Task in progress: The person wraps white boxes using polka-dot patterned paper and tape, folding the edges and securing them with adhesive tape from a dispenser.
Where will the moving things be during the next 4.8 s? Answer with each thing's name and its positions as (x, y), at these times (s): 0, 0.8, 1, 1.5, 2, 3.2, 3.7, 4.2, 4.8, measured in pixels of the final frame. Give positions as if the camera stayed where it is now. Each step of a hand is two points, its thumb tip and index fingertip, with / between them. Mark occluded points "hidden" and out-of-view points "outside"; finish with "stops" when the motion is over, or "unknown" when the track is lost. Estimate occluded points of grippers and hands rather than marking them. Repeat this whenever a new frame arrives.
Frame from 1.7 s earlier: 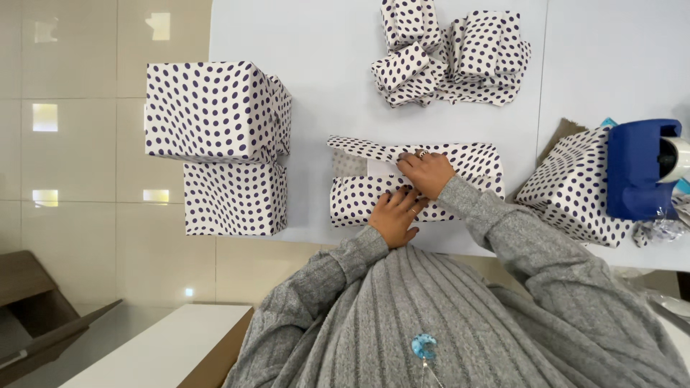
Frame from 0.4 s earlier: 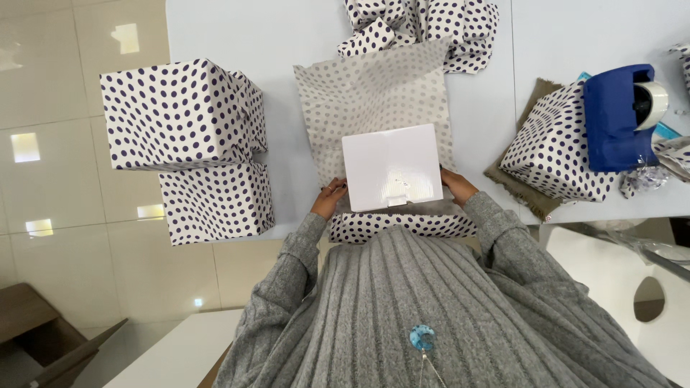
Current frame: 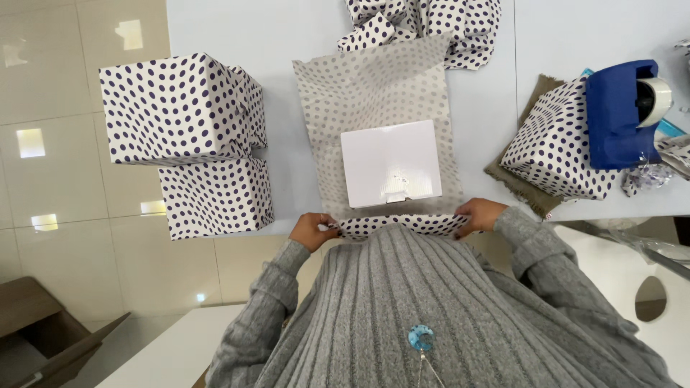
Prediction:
polka-dot wrapping paper sheet: (383, 135) (382, 132) (382, 133) (379, 131) (383, 129) (395, 165) (390, 169) (393, 166) (393, 163)
left hand: (340, 230)/(338, 226) (394, 221)/(399, 203) (403, 222)/(405, 190) (402, 226)/(404, 187) (405, 227)/(406, 186) (401, 208)/(397, 185) (314, 168)/(318, 170) (382, 183)/(384, 164) (381, 181)/(386, 162)
right hand: (450, 237)/(450, 217) (455, 162)/(457, 159) (455, 151)/(462, 138) (430, 199)/(427, 165) (431, 92)/(423, 63) (409, 188)/(392, 165) (407, 188)/(390, 164) (410, 181)/(398, 164) (464, 153)/(469, 138)

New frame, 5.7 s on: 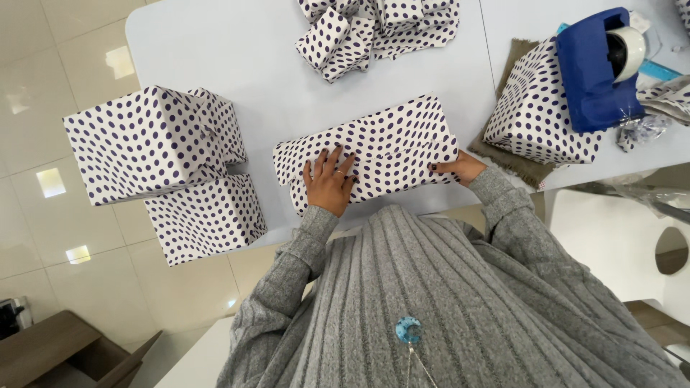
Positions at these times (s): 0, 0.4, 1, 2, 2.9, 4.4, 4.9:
left hand: (354, 174)/(353, 153) (352, 175)/(355, 154) (355, 174)/(356, 152) (305, 189)/(283, 174) (319, 182)/(298, 159) (337, 204)/(334, 189) (319, 234)/(320, 234)
right hand: (429, 161)/(423, 142) (458, 128)/(458, 128) (380, 204)/(369, 173) (377, 195)/(366, 169) (372, 196)/(361, 157) (417, 160)/(420, 153) (458, 203)/(455, 200)

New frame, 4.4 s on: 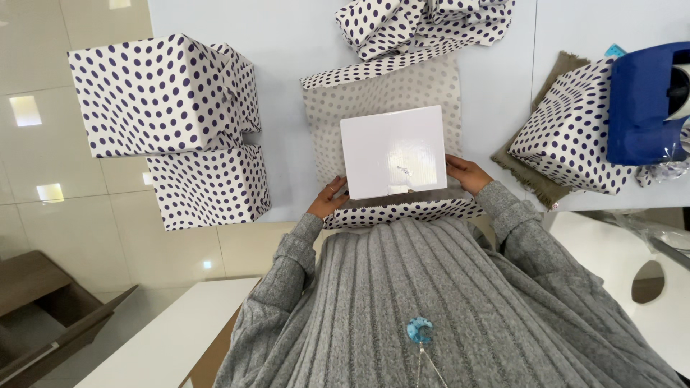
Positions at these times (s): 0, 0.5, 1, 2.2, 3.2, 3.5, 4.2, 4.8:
polka-dot wrapping paper sheet: (388, 135) (389, 135) (387, 127) (389, 140) (403, 154) (403, 155) (401, 150) (405, 147)
left hand: (350, 191)/(348, 175) (331, 221)/(332, 221) (334, 169)/(328, 158) (389, 201)/(408, 185) (395, 185)/(399, 171) (329, 138)/(329, 143) (392, 175)/(396, 168) (390, 198)/(398, 170)
right hand: (441, 161)/(443, 153) (475, 212)/(471, 208) (473, 155)/(473, 152) (414, 84)/(406, 83) (405, 175)/(403, 158) (403, 174)/(404, 155) (403, 173)/(404, 158) (538, 201)/(541, 199)

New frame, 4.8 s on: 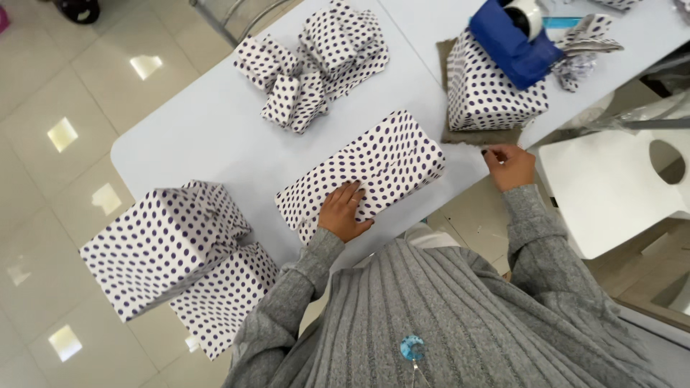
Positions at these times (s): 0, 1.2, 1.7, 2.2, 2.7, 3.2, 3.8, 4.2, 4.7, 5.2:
piece of clear tape: hidden (553, 66) (553, 83) (550, 83) (549, 79) (543, 83) (521, 108) (456, 139) (355, 178) (370, 177)
left hand: (373, 217)/(364, 192) (365, 205)/(362, 191) (365, 207)/(363, 192) (366, 207)/(363, 192) stops
right hand: (488, 149)/(490, 147) (565, 63)/(563, 61) (555, 85)/(553, 85) (559, 84)/(554, 82) (553, 88)/(553, 82) (547, 80)/(546, 83) (527, 98)/(529, 100) (461, 130)/(460, 110) (365, 182)/(360, 177) (377, 175)/(380, 170)

